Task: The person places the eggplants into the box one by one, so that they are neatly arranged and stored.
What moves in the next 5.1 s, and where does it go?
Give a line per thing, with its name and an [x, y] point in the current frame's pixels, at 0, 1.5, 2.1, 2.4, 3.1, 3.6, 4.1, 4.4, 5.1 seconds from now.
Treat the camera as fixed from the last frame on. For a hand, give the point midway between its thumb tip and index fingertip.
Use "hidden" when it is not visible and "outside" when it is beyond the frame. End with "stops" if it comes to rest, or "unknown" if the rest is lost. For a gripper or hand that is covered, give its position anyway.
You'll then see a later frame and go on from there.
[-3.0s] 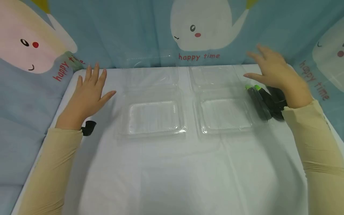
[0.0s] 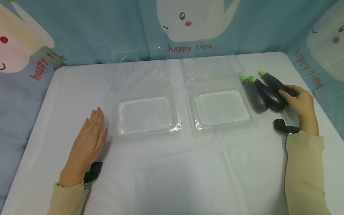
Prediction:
dark purple eggplant with green stem: [277, 85] [277, 83] [285, 77] [275, 73] [246, 76] [225, 85] [202, 96] [188, 102] [164, 112]
right hand: [283, 87] [285, 87] [296, 78] [290, 73] [264, 79] [245, 87] [221, 96] [206, 103] [178, 114]

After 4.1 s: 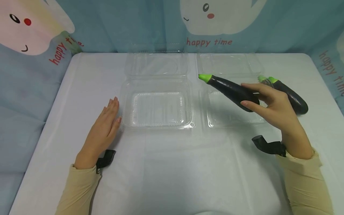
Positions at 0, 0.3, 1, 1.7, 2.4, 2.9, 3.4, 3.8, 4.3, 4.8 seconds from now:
dark purple eggplant with green stem: [231, 91] [214, 96] [185, 106] [167, 115] [158, 113] [159, 114] [161, 119] [162, 119] [159, 119] [159, 119]
right hand: [241, 94] [224, 100] [195, 109] [174, 117] [165, 115] [165, 115] [165, 118] stops

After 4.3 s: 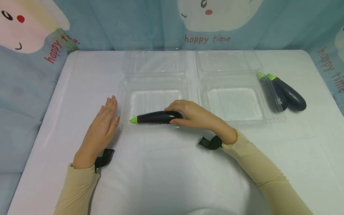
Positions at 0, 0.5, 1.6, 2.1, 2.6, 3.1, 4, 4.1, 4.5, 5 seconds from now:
right hand: [164, 118] [165, 116] [173, 110] [184, 106] [200, 102] [218, 96] [254, 79] [258, 78] [268, 74] [279, 72]

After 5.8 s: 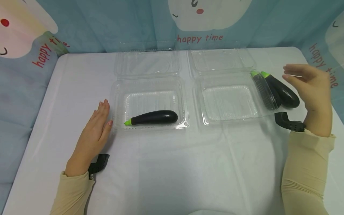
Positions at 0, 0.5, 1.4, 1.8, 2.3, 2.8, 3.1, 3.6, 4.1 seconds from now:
right hand: [285, 69] [291, 71] [290, 76] [288, 81] [286, 85] [284, 86] [283, 86] [285, 86] [286, 85]

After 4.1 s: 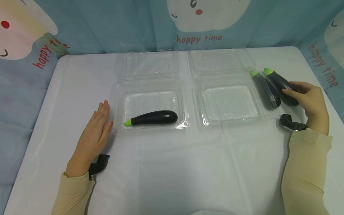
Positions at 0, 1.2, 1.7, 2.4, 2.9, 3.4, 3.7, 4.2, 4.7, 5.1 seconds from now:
dark purple eggplant with green stem: [282, 86] [287, 77] [286, 73] [281, 69] [272, 71] [261, 72] [253, 74] [244, 77] [234, 78] [220, 82]
right hand: [286, 85] [292, 76] [292, 72] [286, 71] [276, 73] [265, 74] [258, 76] [249, 79] [239, 81] [225, 86]

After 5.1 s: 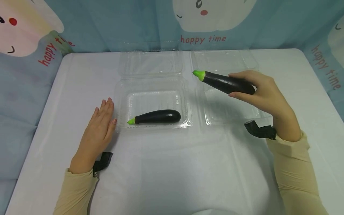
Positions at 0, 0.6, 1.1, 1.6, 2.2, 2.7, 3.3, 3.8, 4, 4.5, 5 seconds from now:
dark purple eggplant with green stem: [224, 83] [207, 87] [194, 91] [179, 98] [169, 99] [161, 100] [154, 99] [155, 102] [156, 103] [156, 105] [157, 106]
right hand: [229, 87] [212, 90] [199, 94] [183, 100] [172, 100] [164, 101] [154, 99] [155, 101] [155, 103] [156, 105] [158, 98]

